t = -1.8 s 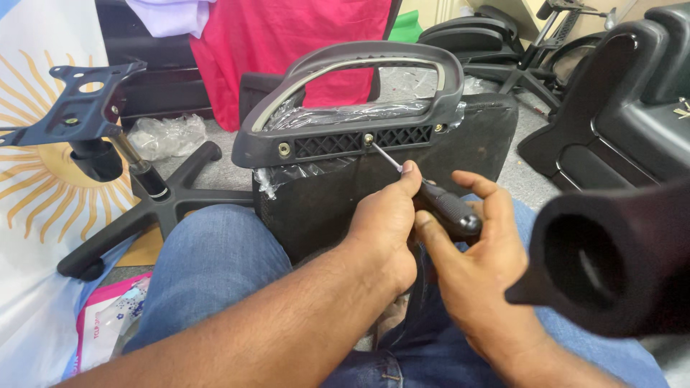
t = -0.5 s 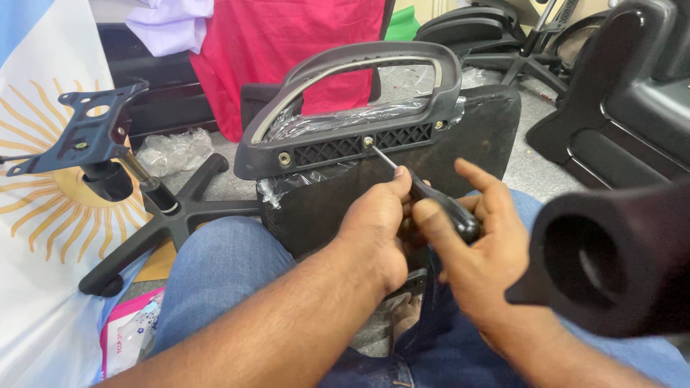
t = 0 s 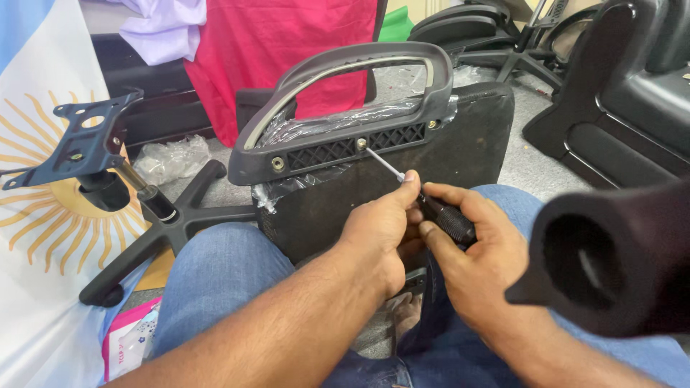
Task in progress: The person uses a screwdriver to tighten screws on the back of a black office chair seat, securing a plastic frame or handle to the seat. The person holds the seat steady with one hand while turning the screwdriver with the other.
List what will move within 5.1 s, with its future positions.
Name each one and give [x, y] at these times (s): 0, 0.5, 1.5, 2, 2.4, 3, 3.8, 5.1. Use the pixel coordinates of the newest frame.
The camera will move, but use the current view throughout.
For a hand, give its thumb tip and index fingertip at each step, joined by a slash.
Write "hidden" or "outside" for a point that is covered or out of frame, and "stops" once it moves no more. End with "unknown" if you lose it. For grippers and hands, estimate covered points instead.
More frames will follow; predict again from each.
left hand: [414, 169]/[418, 199] [431, 177]/[434, 208] [421, 178]/[445, 206] [413, 170]/[437, 199] [427, 161]/[434, 191] [414, 173]/[429, 194] [410, 172]/[443, 192] [420, 182]/[444, 203]
right hand: [426, 225]/[432, 187] [431, 229]/[440, 206] [439, 212]/[451, 201] [452, 193]/[444, 185] [436, 207]/[460, 183] [434, 207]/[462, 169] [460, 195]/[442, 196] [475, 192]/[450, 206]

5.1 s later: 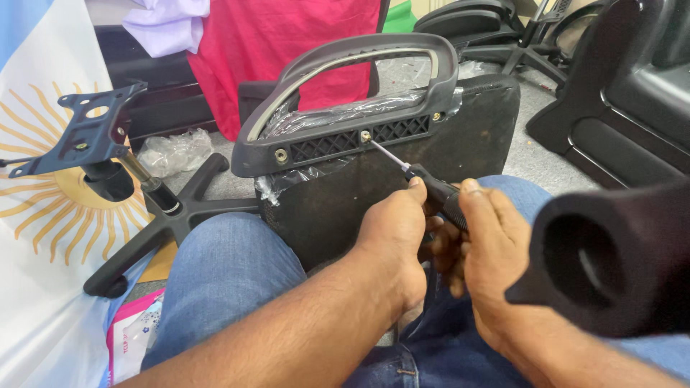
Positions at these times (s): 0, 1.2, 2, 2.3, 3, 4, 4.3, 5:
black-handled screwdriver: [429, 185] [424, 200] [427, 198] [425, 195] [421, 196] [425, 187] [432, 188] [434, 189]
left hand: [419, 177]/[443, 198] [411, 175]/[434, 207] [417, 163]/[427, 193] [419, 168]/[430, 196] [423, 162]/[432, 197] [412, 165]/[434, 194] [415, 172]/[428, 187] [422, 168]/[431, 185]
right hand: [474, 186]/[449, 202] [432, 211]/[443, 195] [424, 208]/[438, 188] [425, 203]/[438, 185] [426, 224]/[429, 195] [441, 202]/[438, 187] [447, 206]/[458, 181] [450, 193]/[452, 193]

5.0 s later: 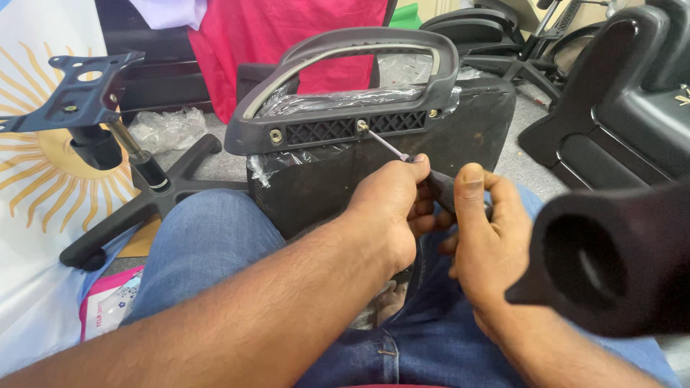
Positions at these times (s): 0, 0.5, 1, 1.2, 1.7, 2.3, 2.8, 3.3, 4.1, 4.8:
black-handled screwdriver: [433, 179] [428, 184] [422, 179] [428, 182] [430, 176] [423, 182] [430, 174] [422, 183] [422, 173] [414, 188]
left hand: [424, 158]/[431, 175] [425, 162]/[421, 180] [405, 150]/[431, 190] [430, 159]/[430, 181] [424, 155]/[437, 187] [415, 156]/[426, 192] [416, 155]/[433, 180] [420, 146]/[441, 170] [395, 139]/[403, 143] [366, 129]/[368, 136]
right hand: [450, 184]/[452, 184] [425, 210]/[445, 174] [431, 192]/[438, 190] [426, 200]/[442, 180] [432, 195]/[448, 178] [423, 202]/[427, 187] [465, 167]/[434, 198] [454, 174]/[422, 195] [464, 163]/[433, 191] [459, 184]/[414, 209]

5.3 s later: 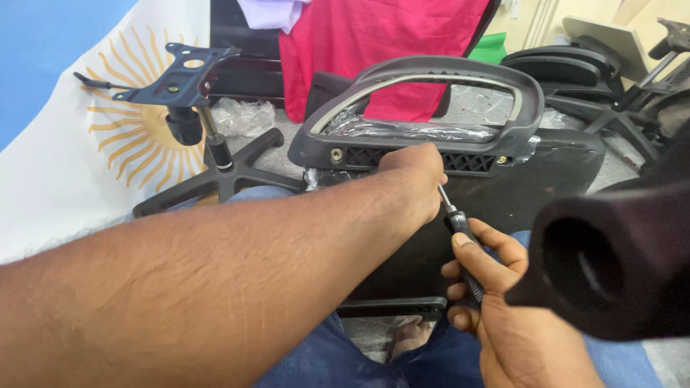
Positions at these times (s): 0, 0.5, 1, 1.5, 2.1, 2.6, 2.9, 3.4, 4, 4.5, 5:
black-handled screwdriver: [458, 225] [444, 239] [458, 244] [453, 246] [457, 230] [462, 232] [460, 231] [458, 260] outside outside outside
brass screw: hidden hidden hidden hidden [431, 159] [431, 161] [429, 163] [439, 170] hidden hidden hidden
left hand: [433, 157]/[437, 165] [430, 166]/[441, 176] [429, 165]/[445, 174] [431, 157]/[442, 169] [427, 159]/[444, 164] [447, 166]/[443, 175] [434, 166]/[439, 173] [438, 158]/[443, 171] outside outside outside
right hand: [471, 244]/[461, 236] [460, 229]/[431, 249] [473, 227]/[445, 246] [456, 225]/[445, 250] [476, 217]/[452, 228] [483, 199]/[456, 232] [473, 208]/[446, 216] [462, 227]/[446, 249] outside outside outside

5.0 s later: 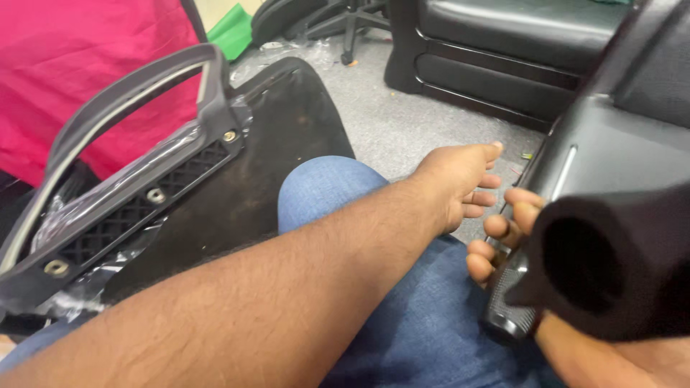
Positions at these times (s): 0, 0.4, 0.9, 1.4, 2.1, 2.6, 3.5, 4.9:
black-handled screwdriver: [526, 248] [316, 193] [281, 190] [279, 181] [265, 195] [274, 189] [267, 187] [267, 180]
brass screw: [230, 136] [230, 136] [230, 136] [230, 136] [230, 136] [222, 144] stops
black chair seat with armrests: [189, 216] [189, 216] [189, 216] [206, 212] [190, 214] [187, 217] [176, 219] [141, 230]
left hand: [504, 139]/[504, 159] [301, 91]/[342, 107] [240, 153]/[249, 162] [253, 167]/[196, 127] [241, 170]/[196, 113] [246, 168]/[194, 116] [248, 158]/[197, 122] [228, 154]/[165, 95]
right hand: [540, 204]/[506, 199] [304, 158]/[292, 184] [275, 181]/[266, 187] [272, 172]/[260, 169] [263, 191]/[249, 181] [274, 184]/[254, 179] [273, 170]/[258, 188] [252, 194]/[263, 172]

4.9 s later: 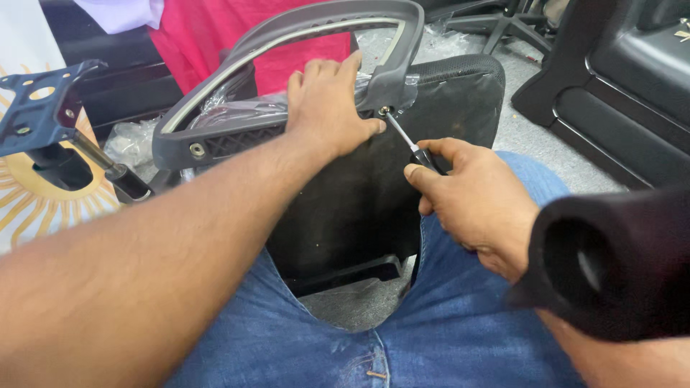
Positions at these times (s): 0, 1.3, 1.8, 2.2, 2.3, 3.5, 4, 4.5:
black-handled screwdriver: [424, 163] [449, 169] [427, 159] [414, 170] [424, 169] [427, 162] [433, 160] [429, 156]
black chair seat with armrests: [332, 165] [306, 182] stops
left hand: [384, 122]/[361, 44] [444, 140]/[442, 162] [424, 128]/[428, 160] [409, 154]/[416, 180] [420, 139]/[417, 177] [438, 142]/[442, 172] [433, 141]/[438, 178] [425, 123]/[437, 177]
right hand: [410, 171]/[417, 153] [507, 143]/[446, 178] [414, 181]/[442, 137] [426, 172]/[420, 165] [411, 182]/[428, 153] [421, 191]/[441, 154] [429, 179]/[458, 135] [438, 164]/[442, 149]

